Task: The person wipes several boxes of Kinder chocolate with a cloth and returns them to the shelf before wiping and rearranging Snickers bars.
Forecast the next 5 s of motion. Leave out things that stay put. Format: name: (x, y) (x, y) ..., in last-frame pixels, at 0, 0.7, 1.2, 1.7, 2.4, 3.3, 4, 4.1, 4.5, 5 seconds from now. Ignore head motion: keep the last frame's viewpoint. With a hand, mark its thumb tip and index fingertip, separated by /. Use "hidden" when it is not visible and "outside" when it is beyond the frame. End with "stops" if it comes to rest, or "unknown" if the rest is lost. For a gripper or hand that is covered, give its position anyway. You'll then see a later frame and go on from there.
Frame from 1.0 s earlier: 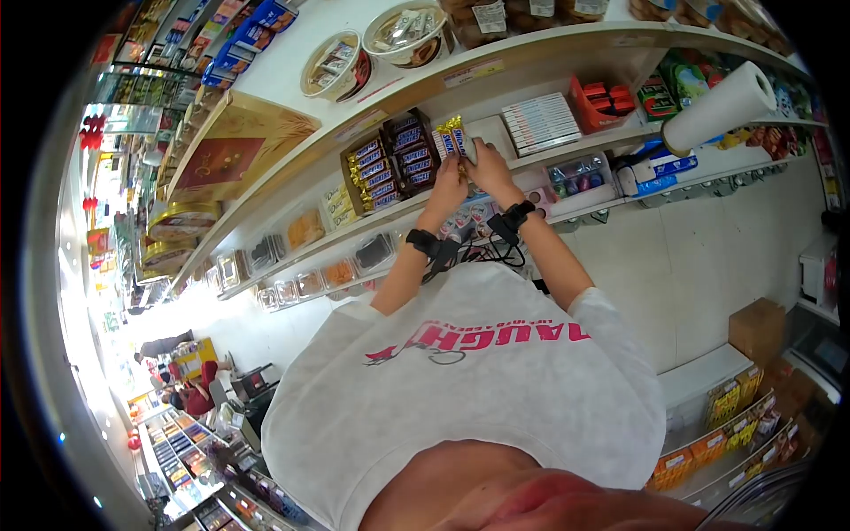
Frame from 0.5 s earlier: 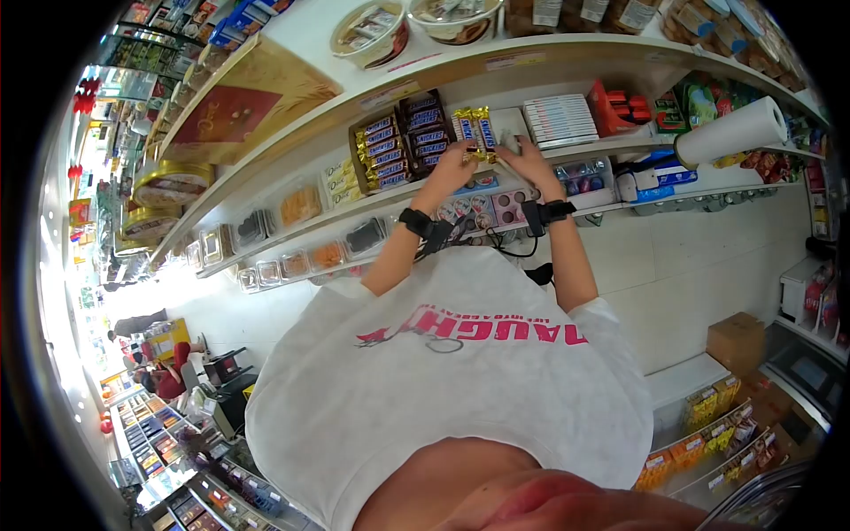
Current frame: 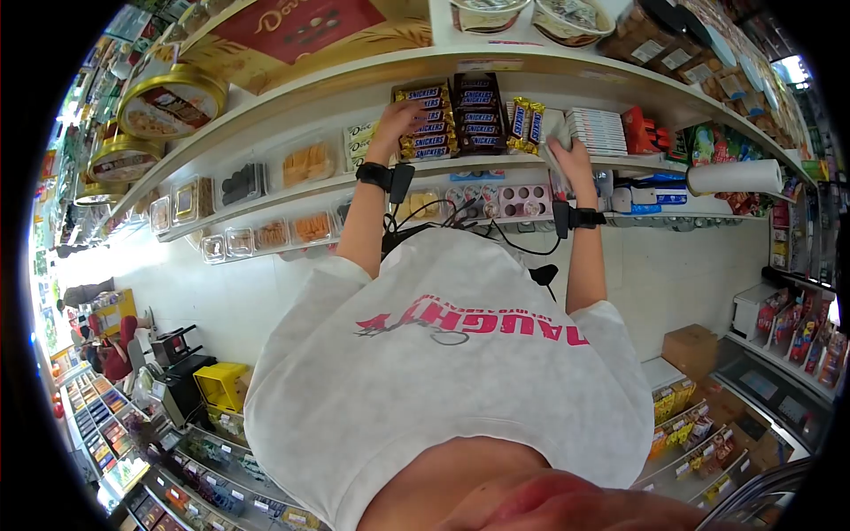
grey-white cloth: (556, 137) (427, 113) (476, 129) (519, 109) (603, 125) (549, 118) (443, 156) (426, 173) (372, 206) (368, 194)
gold-wrapped Snickers bar: (425, 129) (441, 125) (457, 122) (493, 128) (566, 165) (518, 141) (417, 153) (400, 167) (340, 182) (339, 174)
left hand: (416, 106)/(423, 105) (416, 126)/(418, 122) (446, 134)/(445, 124) (486, 156)/(479, 134) (556, 185)/(552, 155) (499, 175)/(495, 151) (398, 155)/(398, 145) (388, 159)/(390, 153) (312, 157)/(316, 155) (329, 158)/(341, 166)
right hand: (550, 137)/(563, 140) (422, 113)/(428, 119) (497, 109)/(469, 111) (541, 94)/(514, 81) (601, 123)/(585, 115) (558, 111)/(536, 104) (424, 168)/(425, 149) (406, 184)/(408, 163) (354, 207)/(359, 195) (354, 208)/(356, 187)

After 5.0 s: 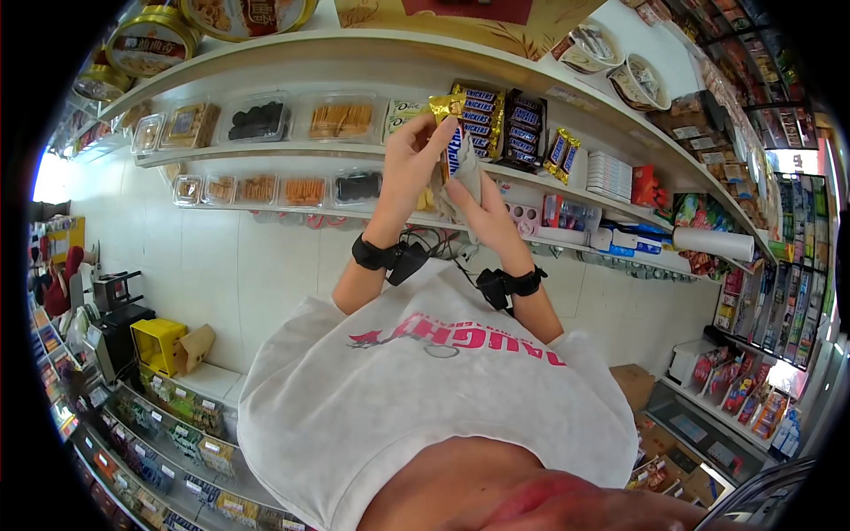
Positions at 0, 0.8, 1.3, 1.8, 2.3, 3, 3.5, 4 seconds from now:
grey-white cloth: (465, 173) (568, 193) (624, 193) (600, 179) (507, 169) (522, 175) (596, 193) (618, 197)
gold-wrapped Snickers bar: (453, 143) (552, 161) (593, 192) (571, 172) (494, 153) (506, 165) (579, 170) (618, 179)
left hand: (450, 124)/(449, 136) (563, 139)/(557, 127) (594, 206)/(590, 181) (573, 180)/(571, 154) (483, 153)/(484, 153) (495, 160)/(498, 160) (572, 157)/(566, 154) (614, 195)/(608, 189)
right hand: (452, 182)/(448, 162) (555, 208)/(551, 191) (625, 188)/(611, 181) (585, 193)/(605, 169) (494, 179)/(502, 168) (508, 175)/(509, 170) (590, 198)/(582, 195) (614, 198)/(607, 198)

